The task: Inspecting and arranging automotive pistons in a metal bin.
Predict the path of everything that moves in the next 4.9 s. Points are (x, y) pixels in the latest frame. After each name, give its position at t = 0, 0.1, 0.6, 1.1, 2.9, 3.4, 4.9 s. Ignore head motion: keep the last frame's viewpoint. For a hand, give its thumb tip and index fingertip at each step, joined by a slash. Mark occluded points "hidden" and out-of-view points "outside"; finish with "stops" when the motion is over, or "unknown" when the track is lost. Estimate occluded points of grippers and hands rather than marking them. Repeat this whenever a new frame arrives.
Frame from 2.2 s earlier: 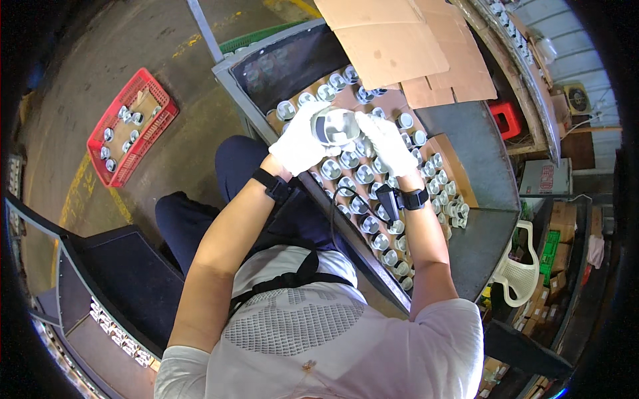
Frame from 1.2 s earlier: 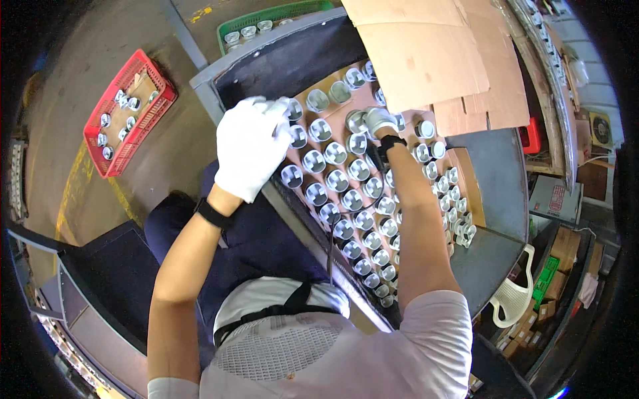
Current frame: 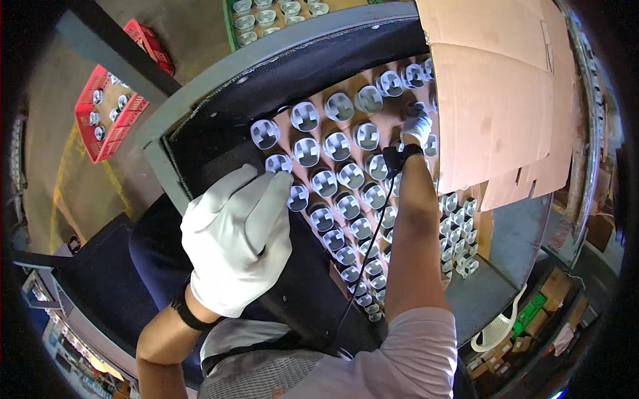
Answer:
silver piston with dark skirt: (416, 111) (421, 114) (390, 162) (404, 241) (362, 309) (371, 300) (371, 297)
left hand: (267, 216)/(289, 184) (268, 214)/(290, 186) (276, 198)/(288, 184) (363, 252)/(381, 222) (369, 303)/(395, 241) (375, 285)/(395, 244) (361, 262)/(396, 258)
right hand: (419, 110)/(416, 107) (416, 117)/(412, 112) (392, 169)/(384, 156) (427, 219)/(411, 204) (394, 279)/(390, 269) (441, 247)/(427, 230) (407, 263)/(396, 247)

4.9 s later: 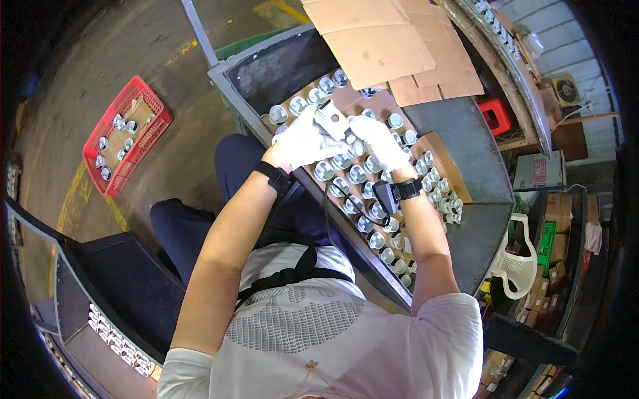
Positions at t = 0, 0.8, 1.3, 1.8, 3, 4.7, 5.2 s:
silver piston with dark skirt: (332, 120) (546, 91) (479, 105) (417, 137) (405, 120) hidden hidden
left hand: (320, 111)/(343, 117) (319, 111)/(333, 123) (326, 132)/(331, 127) (302, 125)/(307, 115) (292, 131)/(297, 123) (313, 145)/(307, 130) (308, 141)/(303, 126)
right hand: (356, 127)/(348, 127) (556, 95)/(551, 99) (488, 105)/(481, 113) (417, 145)/(412, 145) (397, 127)/(399, 130) (362, 94)/(371, 88) (360, 100)/(362, 96)

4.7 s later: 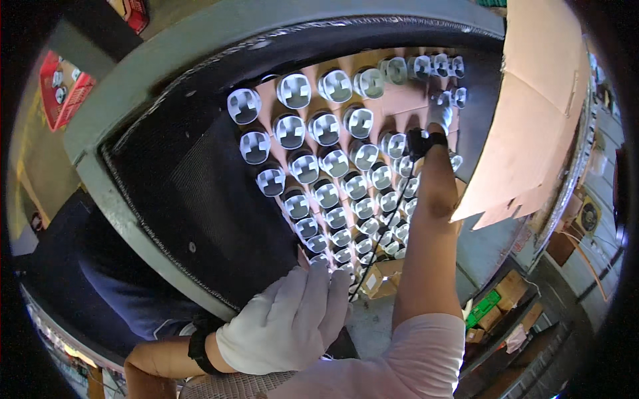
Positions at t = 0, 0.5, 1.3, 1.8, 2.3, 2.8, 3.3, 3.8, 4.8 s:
silver piston with dark skirt: (441, 99) (427, 101) (375, 173) (398, 322) (369, 344) (363, 362) (370, 351) (366, 379) (404, 125)
left hand: (328, 303)/(331, 278) (323, 293)/(327, 265) (325, 277)/(328, 271) (363, 306)/(390, 272) (360, 300)/(381, 268) (367, 325)/(404, 261) (355, 316)/(398, 269) (370, 330)/(395, 299) (317, 266)/(340, 257)
right hand: (428, 93)/(442, 91) (420, 95)/(424, 91) (366, 172)/(366, 155) (406, 234)/(418, 211) (394, 281)/(394, 259) (390, 301)/(389, 291) (414, 292)/(398, 270) (428, 287)/(423, 263) (401, 119)/(395, 116)

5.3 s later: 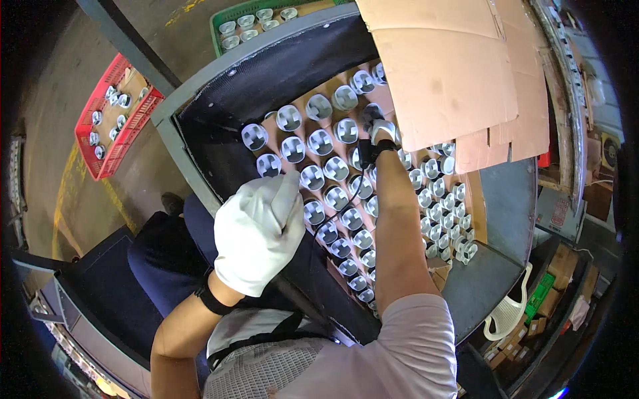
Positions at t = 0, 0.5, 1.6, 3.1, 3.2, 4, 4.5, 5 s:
flat brown cardboard sheets: (461, 76) (461, 76) (514, 98) (508, 272) (511, 281) (516, 269) stops
left hand: (290, 200)/(300, 178) (287, 202)/(292, 181) (288, 189)/(283, 184) (280, 192)/(278, 181) (283, 193)/(280, 184) (294, 201)/(287, 196) (275, 195)/(288, 171) (173, 73)/(190, 47)
right hand: (378, 130)/(381, 126) (376, 136)/(372, 133) (522, 153)/(518, 143) (490, 284)/(490, 272) (492, 286)/(491, 274) (468, 262)/(459, 248) (533, 204)/(528, 187) (519, 145)/(513, 140)

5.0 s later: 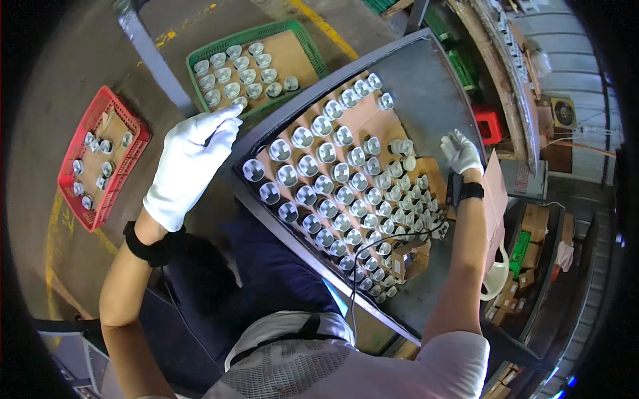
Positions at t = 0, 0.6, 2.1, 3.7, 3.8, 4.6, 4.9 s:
silver piston with dark skirt: (385, 101) (385, 101) (371, 130) (357, 222) (358, 222) (354, 218) (362, 216)
left hand: (231, 134)/(239, 113) (257, 97)/(242, 115) (254, 97)/(246, 105) (346, 231)/(353, 215) (344, 231)/(351, 213) (327, 198)/(320, 182) (349, 217)/(338, 177)
right hand: (457, 132)/(452, 129) (379, 131)/(383, 131) (354, 152)/(355, 140) (354, 203)/(352, 181) (352, 203)/(351, 180) (351, 212)/(343, 197) (352, 214)/(348, 195)

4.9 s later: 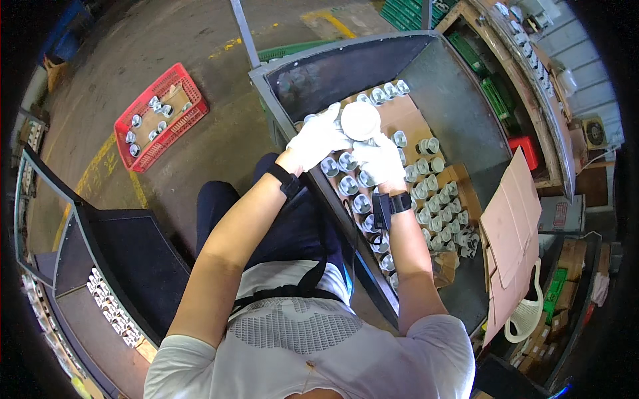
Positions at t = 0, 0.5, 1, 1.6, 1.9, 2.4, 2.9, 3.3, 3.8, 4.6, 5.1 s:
silver piston with dark skirt: (359, 122) (355, 125) (355, 124) (357, 126) (352, 131) (351, 129) (350, 132) (349, 140) (351, 135) (353, 136) (352, 142)
left hand: (353, 136)/(348, 109) (352, 129)/(352, 117) (349, 120)/(347, 118) (348, 138)/(348, 117) (346, 130)/(349, 115) (355, 137)/(357, 112) (358, 142)/(355, 117) (354, 123)/(357, 123) (363, 144)/(357, 123) (362, 152)/(353, 123) (357, 137)/(350, 130)

